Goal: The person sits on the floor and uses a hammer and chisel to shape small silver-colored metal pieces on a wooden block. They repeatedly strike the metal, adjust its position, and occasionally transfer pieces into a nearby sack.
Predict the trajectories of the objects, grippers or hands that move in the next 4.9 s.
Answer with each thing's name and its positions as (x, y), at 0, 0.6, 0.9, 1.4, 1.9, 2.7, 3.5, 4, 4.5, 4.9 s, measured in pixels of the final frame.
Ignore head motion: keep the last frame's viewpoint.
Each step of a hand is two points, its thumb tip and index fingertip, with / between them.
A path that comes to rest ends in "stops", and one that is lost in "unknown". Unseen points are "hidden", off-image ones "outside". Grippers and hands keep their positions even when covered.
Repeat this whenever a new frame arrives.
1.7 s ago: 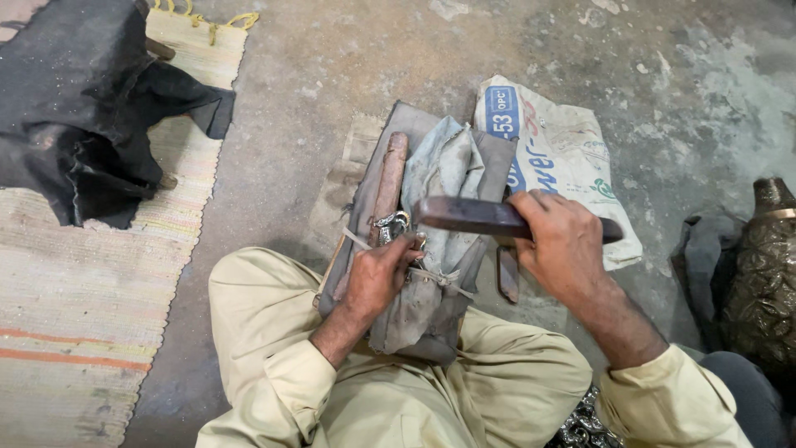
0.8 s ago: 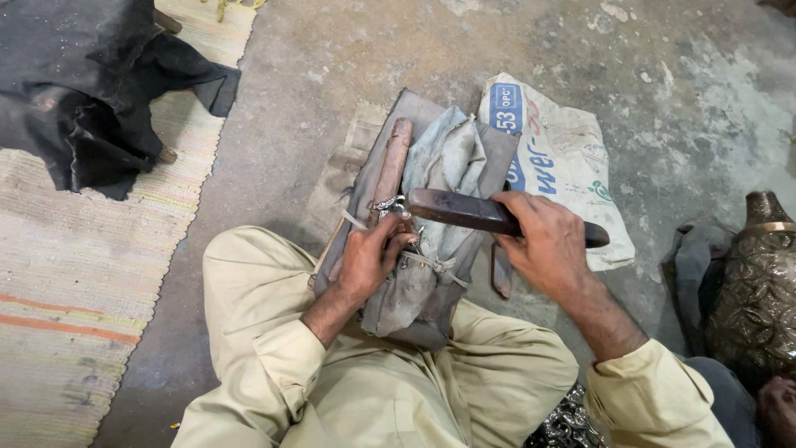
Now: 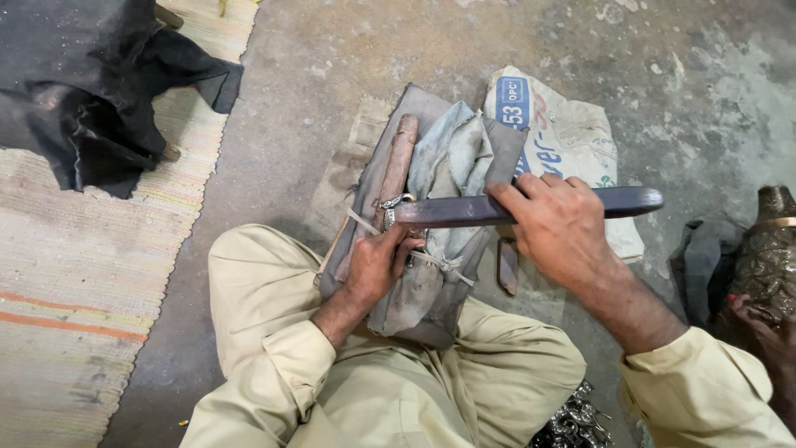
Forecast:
dark wooden mallet bar: (527, 207) (534, 216) (551, 225) (549, 229) (538, 228) (537, 231) (537, 227) (538, 231) (533, 231) (532, 242)
small chisel: (416, 227) (420, 233) (417, 230) (419, 227) (420, 229) (422, 231) (422, 229) (413, 227) (419, 229) (398, 222)
silver animal figurine: (397, 212) (397, 212) (397, 212) (397, 212) (397, 212) (397, 212) (397, 212) (397, 212) (397, 212) (407, 227)
left hand: (412, 238)/(413, 226) (410, 245)/(415, 228) (413, 239)/(416, 220) (408, 244)/(419, 221) (404, 246)/(422, 221) (402, 249)/(423, 221) (401, 249)/(419, 219) (402, 247)/(416, 219) (402, 244)/(417, 219) (404, 233)/(402, 215)
right hand: (518, 220)/(500, 189) (528, 229)/(523, 197) (535, 233)/(524, 207) (539, 240)/(531, 210) (529, 240)/(528, 209) (536, 243)/(531, 214) (532, 241)/(529, 209) (527, 241)/(522, 213) (523, 244)/(526, 213) (525, 254)/(522, 225)

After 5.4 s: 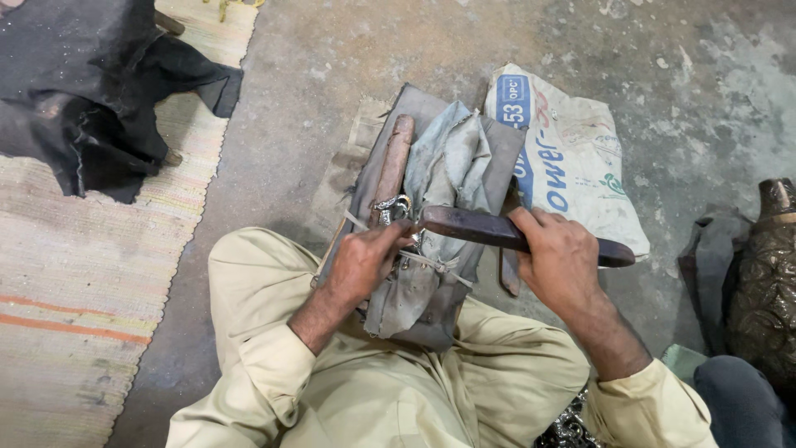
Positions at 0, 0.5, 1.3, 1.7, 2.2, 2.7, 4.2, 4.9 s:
dark wooden mallet bar: (525, 235) (523, 211) (529, 206) (525, 226) (520, 226) (518, 214) hidden hidden
small chisel: (410, 228) (417, 224) (422, 222) (420, 222) (418, 221) (418, 219) (387, 262) (397, 253)
silver animal figurine: (396, 214) (396, 214) (396, 214) (396, 214) (396, 214) (396, 214) (414, 267) (444, 299)
left hand: (393, 246)/(405, 220) (416, 238)/(417, 221) (402, 241)/(421, 219) (399, 240)/(418, 214) (392, 241)/(416, 213) (398, 241)/(416, 212) (386, 279)/(390, 268) (392, 267)/(402, 244)
right hand: (521, 247)/(516, 223) (520, 226)/(529, 200) (519, 233)/(531, 214) (517, 237)/(526, 214) (513, 237)/(524, 215) (514, 236)/(517, 212) (432, 264)/(436, 255) (446, 292)/(458, 278)

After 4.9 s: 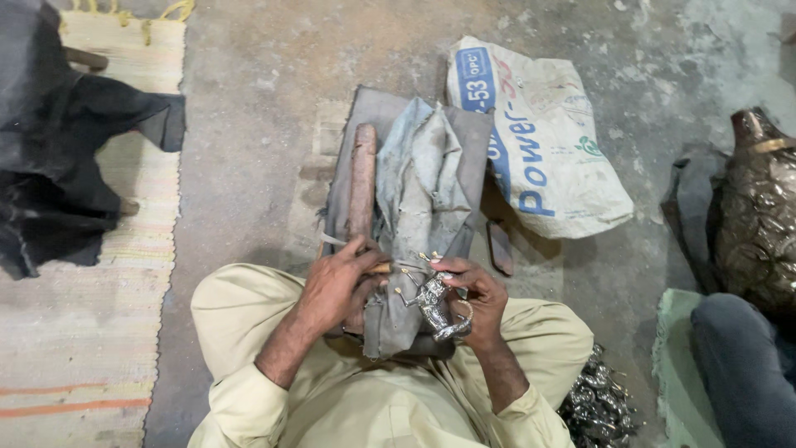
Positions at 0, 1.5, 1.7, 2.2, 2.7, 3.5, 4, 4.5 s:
small chisel: (383, 268) (329, 279) (325, 279) (341, 277) (390, 217) hidden hidden hidden
silver animal figurine: (439, 305) (604, 357) (626, 381) (604, 382) hidden hidden hidden hidden
white and blue cement sack: (535, 137) (535, 137) (535, 137) (535, 137) (535, 137) (552, 137) (549, 146) (549, 167)
left hand: (381, 283)/(386, 258) (350, 275)/(350, 276) (346, 268)/(342, 266) (361, 274)/(358, 263) (391, 225)/(385, 210) (493, 159)/(505, 144) (495, 174)/(506, 162) (485, 177)/(491, 174)
right hand: (440, 296)/(449, 282) (597, 353)/(611, 350) (612, 391)/(635, 390) (598, 413)/(620, 419) (514, 253)/(521, 250) (517, 160)/(510, 146) (512, 96)/(515, 91) (483, 92)/(490, 83)

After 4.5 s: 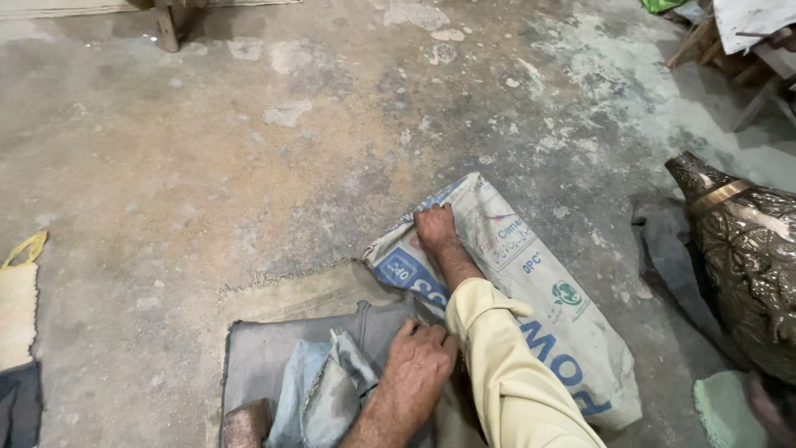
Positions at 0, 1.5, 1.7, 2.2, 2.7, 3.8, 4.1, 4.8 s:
white and blue cement sack: (510, 299) (492, 296) (495, 289) (538, 294) (522, 288) (539, 306) (556, 267) (509, 263)
left hand: (440, 361)/(446, 354) (448, 339)/(465, 322) (453, 340)/(475, 320) (457, 348)/(472, 341) (431, 337)/(431, 322) (453, 337)/(453, 313) (445, 333)/(436, 303) (423, 319)/(414, 296)
right hand: (410, 233)/(413, 220) (435, 278)/(439, 267) (494, 224)/(490, 233) (591, 221)/(576, 230) (592, 231)/(576, 239) (664, 177)/(647, 211) (758, 112)/(752, 142) (629, 114)/(619, 150)

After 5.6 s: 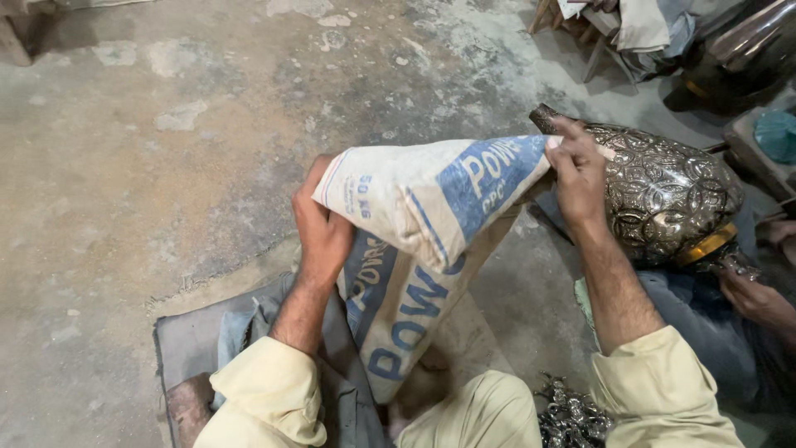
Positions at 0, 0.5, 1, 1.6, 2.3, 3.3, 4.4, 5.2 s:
white and blue cement sack: (423, 243) (425, 278) (432, 264) (361, 253) (346, 243) (363, 254) (378, 273) (475, 335)
left hand: (347, 179)/(351, 156) (425, 244)/(434, 226) (408, 217)/(412, 205) (299, 213)/(312, 202) (291, 199)/(308, 193) (390, 270)/(355, 204) (447, 325)/(468, 301) (423, 264)/(420, 247)
right hand: (551, 148)/(543, 156) (462, 237)/(457, 221) (431, 271)/(422, 260) (419, 285)/(413, 272) (455, 237)/(449, 222) (365, 223)/(354, 202) (434, 272)/(425, 254) (540, 287)/(533, 269)

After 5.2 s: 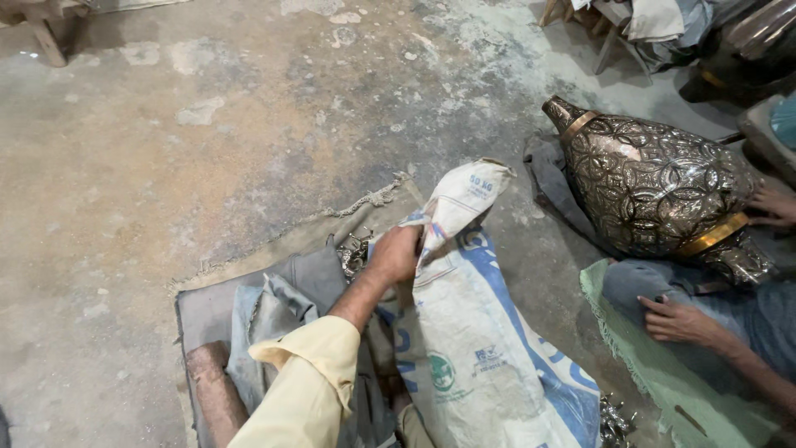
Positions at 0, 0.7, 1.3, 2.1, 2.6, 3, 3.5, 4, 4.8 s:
white and blue cement sack: (479, 317) (400, 219) (125, 167) (393, 144) (460, 198) (457, 256) (523, 282) (520, 312) (509, 297)
small bunch of silver figurines: hidden hidden (434, 272) (450, 275) stops
handful of silver figurines: hidden hidden hidden hidden hidden hidden (560, 382) (558, 385) (514, 302)
left hand: (429, 248)/(426, 232) (304, 124)/(306, 117) (145, 120)/(75, 82) (389, 173)/(403, 134) (428, 257)/(403, 189) (446, 278)/(430, 226) (510, 306)/(534, 272) (525, 325)/(533, 316) (511, 341)/(518, 321)
right hand: (544, 272)/(538, 254) (471, 291)/(472, 274) (424, 279)/(437, 263) (426, 195)/(371, 178) (475, 197)/(469, 196) (447, 267)/(444, 257) (540, 392)/(570, 363) (538, 385)/(560, 368) (513, 296)/(528, 285)

